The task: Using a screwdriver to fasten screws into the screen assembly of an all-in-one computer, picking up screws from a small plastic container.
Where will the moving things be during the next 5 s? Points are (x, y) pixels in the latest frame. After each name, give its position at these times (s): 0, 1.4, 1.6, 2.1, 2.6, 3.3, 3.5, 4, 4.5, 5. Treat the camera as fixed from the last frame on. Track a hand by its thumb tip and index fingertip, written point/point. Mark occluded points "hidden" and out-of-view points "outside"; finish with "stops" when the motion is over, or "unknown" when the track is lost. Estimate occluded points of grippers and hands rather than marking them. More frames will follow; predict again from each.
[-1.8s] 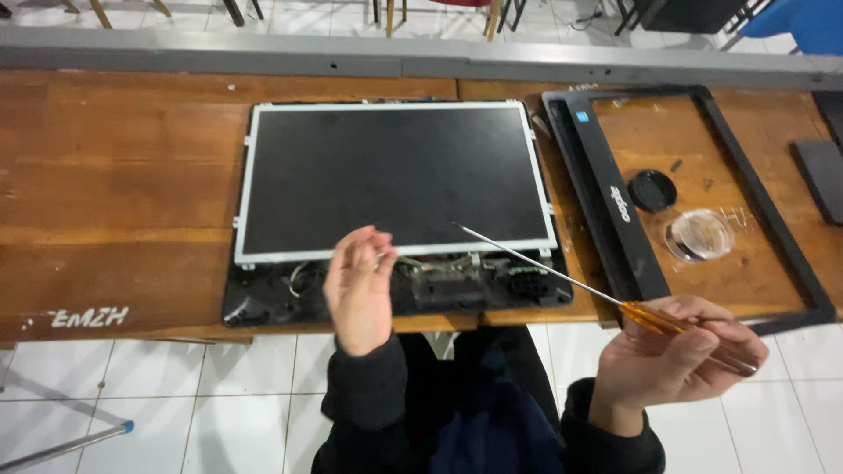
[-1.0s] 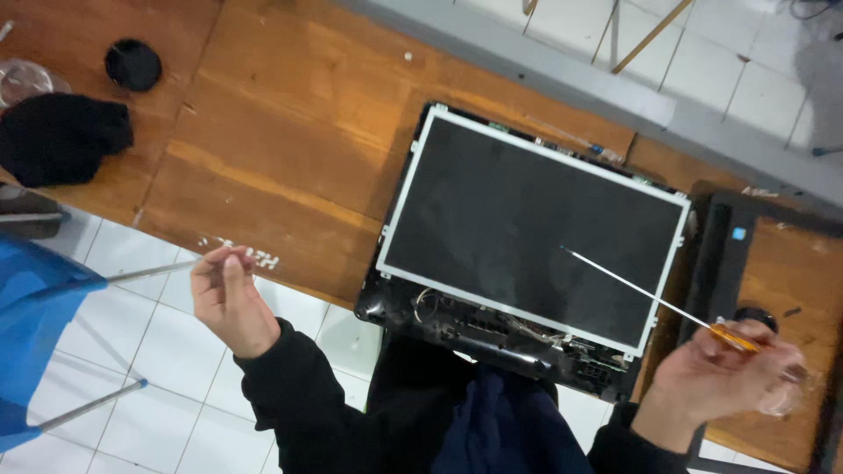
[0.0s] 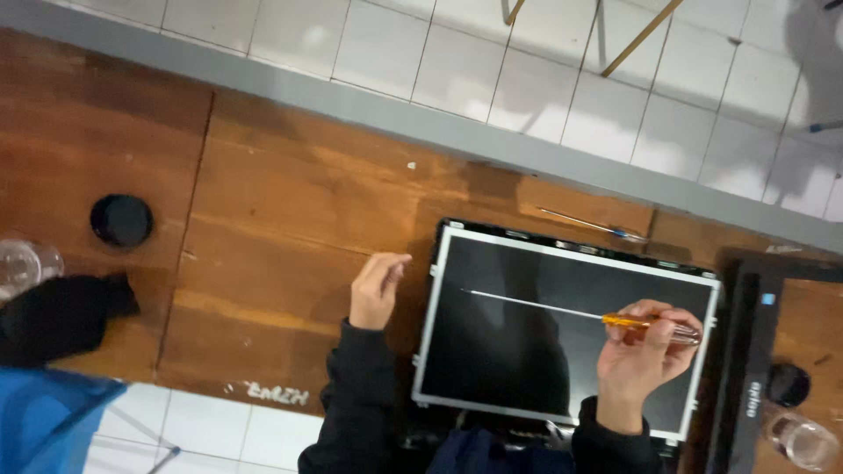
orange-handled screwdriver: (609, 319) (495, 324) (494, 323) (487, 314) (502, 314) (522, 311) (521, 309) (474, 315) (453, 276) (424, 285)
small black screw: (465, 290) (417, 256) (418, 255) (419, 248) (419, 252) (426, 255) (424, 256) hidden hidden hidden
left hand: (398, 269)/(408, 262) (421, 267)/(420, 257) (420, 266)/(421, 257) (420, 259)/(416, 260) (419, 259)/(416, 259) (420, 263)/(419, 262) (421, 262)/(418, 263) (421, 266)/(422, 258) (423, 276)/(427, 254) (431, 314)/(440, 277)
right hand: (667, 327)/(670, 321) (515, 340)/(548, 352) (512, 340)/(546, 351) (501, 331)/(537, 340) (529, 327)/(562, 337) (557, 314)/(576, 325) (559, 315)/(575, 324) (476, 339)/(499, 328) (420, 271)/(466, 287) (418, 307)/(428, 263)

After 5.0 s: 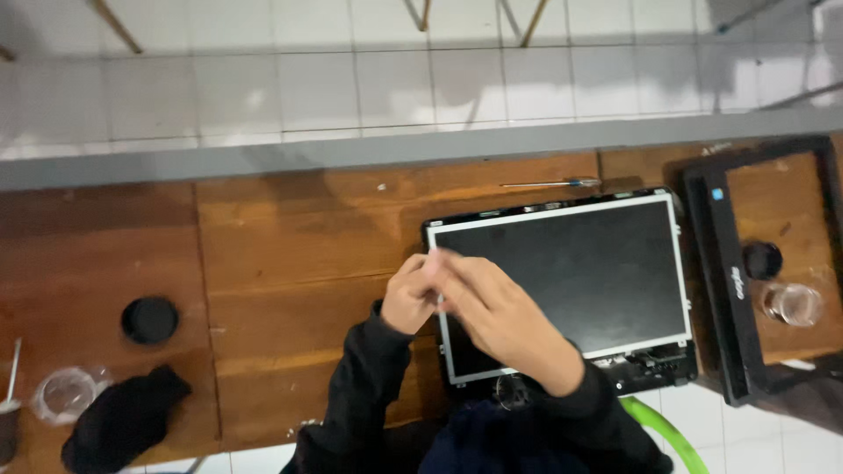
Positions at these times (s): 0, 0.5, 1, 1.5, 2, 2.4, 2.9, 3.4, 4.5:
left hand: (450, 306)/(447, 274) (457, 275)/(459, 255) (444, 296)/(443, 272) (459, 300)/(458, 261) (462, 304)/(451, 261) (434, 281)/(436, 248) (437, 284)/(433, 259) (443, 281)/(440, 249) (452, 295)/(456, 269)
right hand: (439, 299)/(437, 261) (444, 287)/(468, 274) (427, 298)/(466, 285) (438, 286)/(462, 281) (445, 301)/(465, 293) (452, 303)/(448, 300) (441, 309)/(437, 278) (442, 307)/(442, 283) (451, 324)/(462, 294)

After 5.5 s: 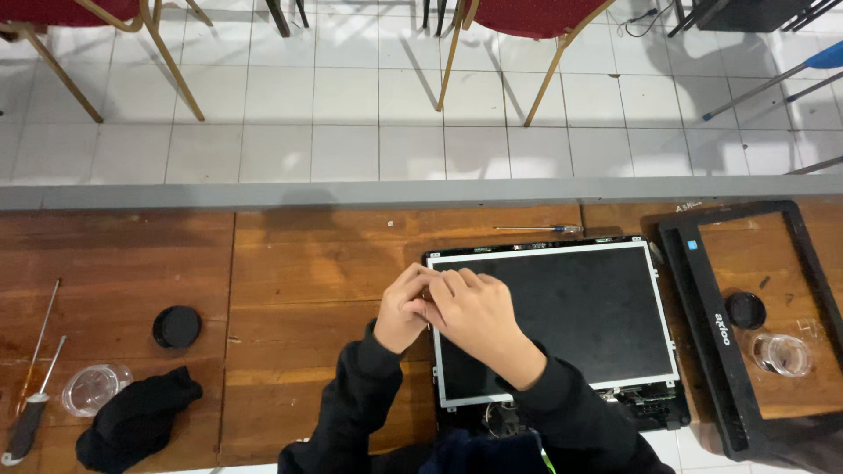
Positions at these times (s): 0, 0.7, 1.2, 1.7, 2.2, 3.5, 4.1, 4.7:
orange-handled screwdriver: hidden (446, 277) hidden hidden hidden (450, 285) (443, 294) (447, 296)
left hand: (444, 298)/(444, 283) (440, 293)/(436, 260) (436, 303)/(438, 282) (436, 305)/(427, 275) (441, 303)/(440, 279) (457, 294)/(457, 284) stops
right hand: (421, 300)/(443, 297) (435, 301)/(431, 279) (430, 312)/(427, 290) (430, 303)/(443, 294) (433, 303)/(447, 292) (436, 286)/(467, 293) (439, 302)/(464, 297) (443, 306)/(462, 293)

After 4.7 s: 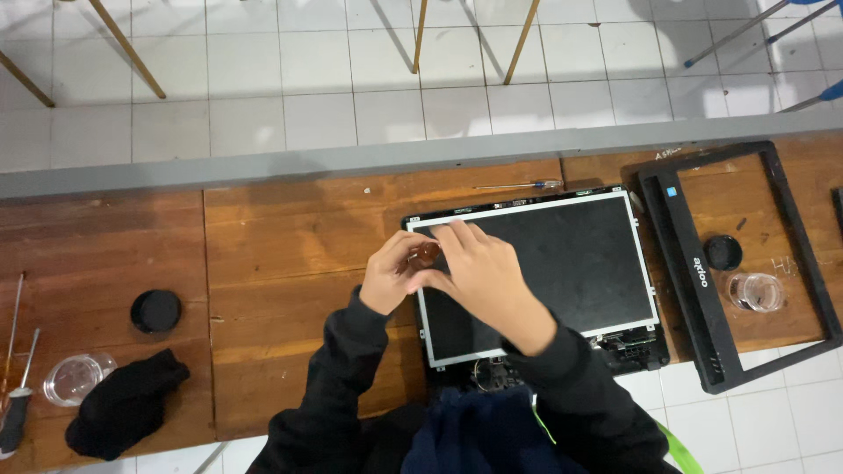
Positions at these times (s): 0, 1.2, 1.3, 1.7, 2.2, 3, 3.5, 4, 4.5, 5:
orange-handled screwdriver: (424, 255) (432, 247) (427, 249) (420, 250) (438, 245) (470, 244) (469, 243) (488, 250) (487, 254) (542, 288)
left hand: (431, 257)/(430, 245) (437, 267)/(437, 258) (436, 262)/(436, 253) (421, 259)/(430, 242) (394, 244)/(402, 226) (416, 265)/(411, 263) (414, 268)/(407, 264) (410, 262)/(411, 258) (411, 259)/(411, 253) (369, 277)/(359, 278)
right hand: (420, 265)/(438, 250) (418, 250)/(447, 251) (416, 256)/(444, 253) (412, 263)/(441, 254) (423, 255)/(444, 235) (480, 231)/(491, 230) (478, 231)/(490, 228) (511, 241)/(516, 240) (511, 253)/(516, 250) (565, 295)/(578, 285)

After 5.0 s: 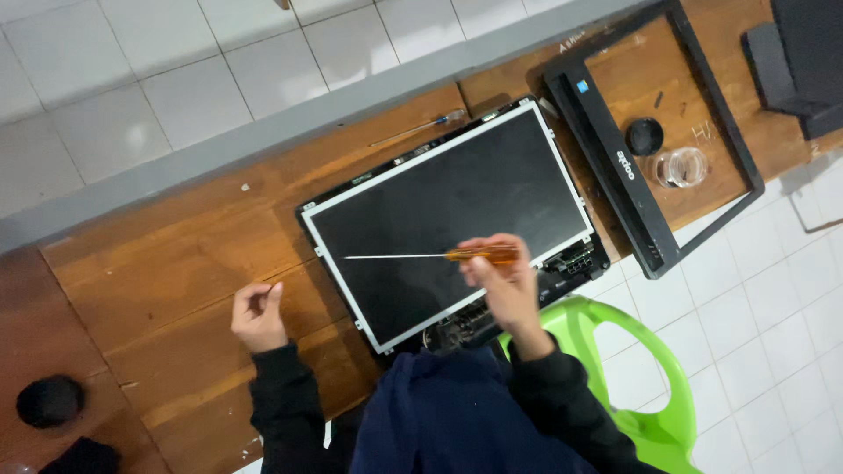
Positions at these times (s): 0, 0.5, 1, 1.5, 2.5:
orange-handled screwdriver: (453, 255) (533, 214) (454, 282) (431, 244) (387, 263)
left hand: (281, 284)/(270, 289) (286, 285)/(282, 285) (433, 421)/(439, 415) (352, 317)/(356, 318) (306, 268)/(305, 267)
right hand: (477, 257)/(490, 242) (563, 204)/(584, 186) (466, 272)/(467, 249) (452, 239)/(472, 213) (411, 265)/(431, 245)

